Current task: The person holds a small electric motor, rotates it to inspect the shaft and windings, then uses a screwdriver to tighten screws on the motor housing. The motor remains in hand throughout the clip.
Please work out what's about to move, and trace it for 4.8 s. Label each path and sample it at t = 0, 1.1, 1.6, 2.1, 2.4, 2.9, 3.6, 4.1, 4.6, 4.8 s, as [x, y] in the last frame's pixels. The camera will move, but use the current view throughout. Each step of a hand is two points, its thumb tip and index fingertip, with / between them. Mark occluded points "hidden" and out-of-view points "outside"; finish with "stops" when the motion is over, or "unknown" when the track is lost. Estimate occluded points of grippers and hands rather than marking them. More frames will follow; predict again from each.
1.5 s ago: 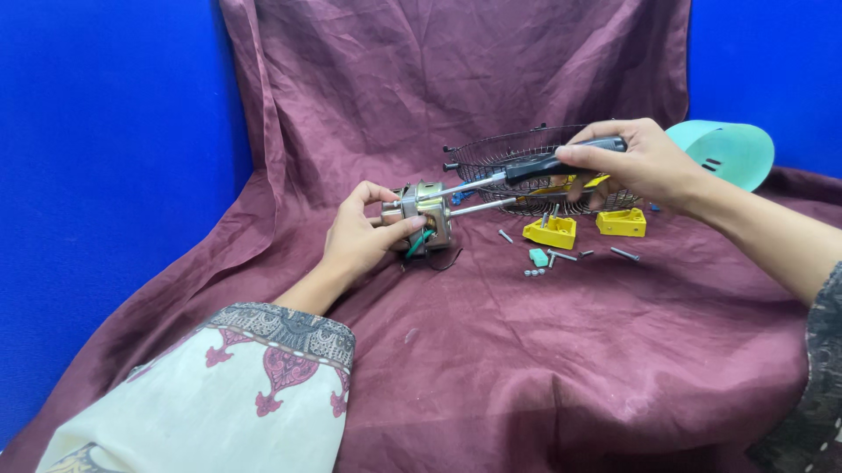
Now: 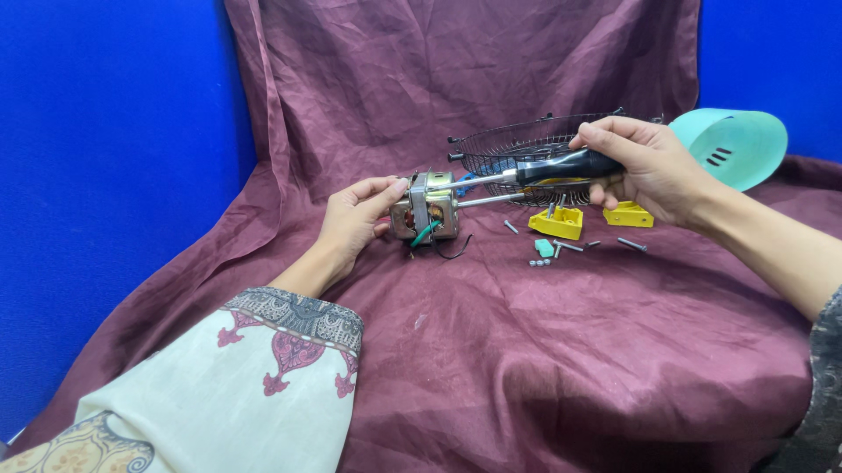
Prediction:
right hand: [589, 138]/[575, 148] [590, 139]/[579, 148] [605, 143]/[600, 128] [616, 132]/[601, 124] [618, 110]/[609, 135] [612, 121]/[597, 136] [606, 124]/[588, 156] [609, 139]/[573, 170] [593, 140]/[576, 145] [593, 162]/[576, 153]

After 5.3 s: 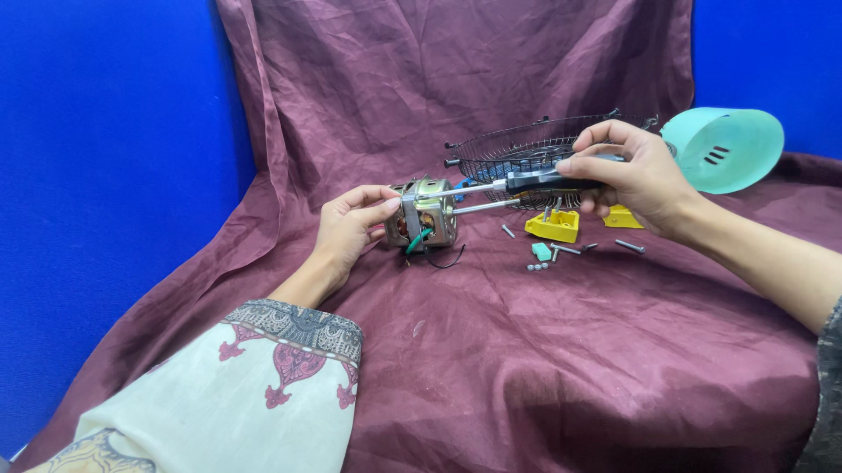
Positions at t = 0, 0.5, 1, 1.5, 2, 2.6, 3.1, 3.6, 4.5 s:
right hand: [571, 165]/[580, 154] [573, 171]/[585, 152] [570, 179]/[576, 152] [571, 178]/[572, 153] [576, 181]/[575, 157] [578, 170]/[575, 162] [581, 184]/[571, 158] [575, 183]/[565, 152] [575, 155]/[567, 161]

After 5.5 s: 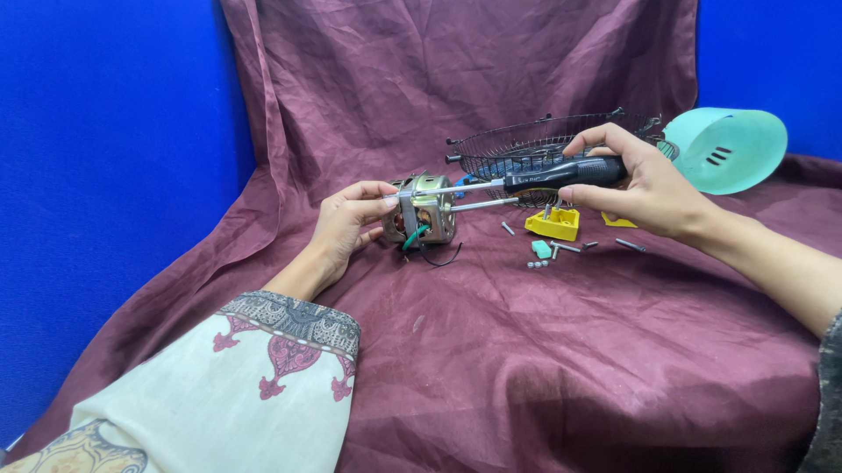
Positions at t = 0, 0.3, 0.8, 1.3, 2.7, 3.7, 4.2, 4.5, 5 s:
small metal electric motor: [420, 212] [420, 210] [418, 215] [419, 218] [410, 212] [428, 205] [437, 211] [455, 217] [457, 230]
black-handled screwdriver: [526, 180] [526, 181] [522, 188] [523, 196] [552, 225] [568, 225] [563, 205] [568, 202] [538, 168]
silver screw: [554, 252] [554, 252] [554, 252] [554, 252] [554, 252] hidden hidden hidden [506, 200]
left hand: [393, 200]/[397, 193] [390, 199]/[392, 193] [389, 204]/[389, 200] [390, 208]/[393, 200] [442, 167]/[417, 206] [454, 208]/[398, 163] [468, 239]/[434, 175] [487, 239]/[451, 173] [489, 238]/[442, 178]
right hand: [570, 189]/[570, 159] [567, 197]/[569, 168] [565, 196]/[556, 188] [563, 204]/[557, 200] [542, 254]/[536, 241] [556, 255]/[544, 245] [547, 228]/[538, 218] [549, 227]/[541, 216] [519, 205]/[508, 195]

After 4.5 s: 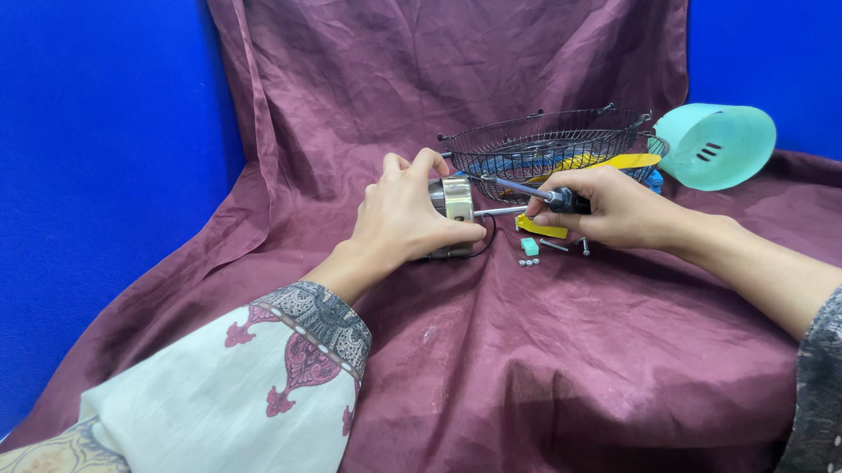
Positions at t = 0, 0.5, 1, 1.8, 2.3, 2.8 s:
small metal electric motor: [446, 214] [448, 227] [442, 228] [438, 224] [429, 218] [437, 218]
black-handled screwdriver: [558, 198] [527, 164] [484, 168] [473, 166] [480, 165] [530, 160]
left hand: [478, 235]/[441, 170] [480, 234]/[433, 175] [436, 231]/[432, 192] [417, 216]/[419, 199] [396, 240]/[438, 182] [421, 237]/[455, 183]
right hand: [539, 223]/[531, 212] [509, 201]/[498, 192] [488, 206]/[478, 191] [456, 201]/[465, 189] [458, 201]/[454, 193] [507, 200]/[492, 190]

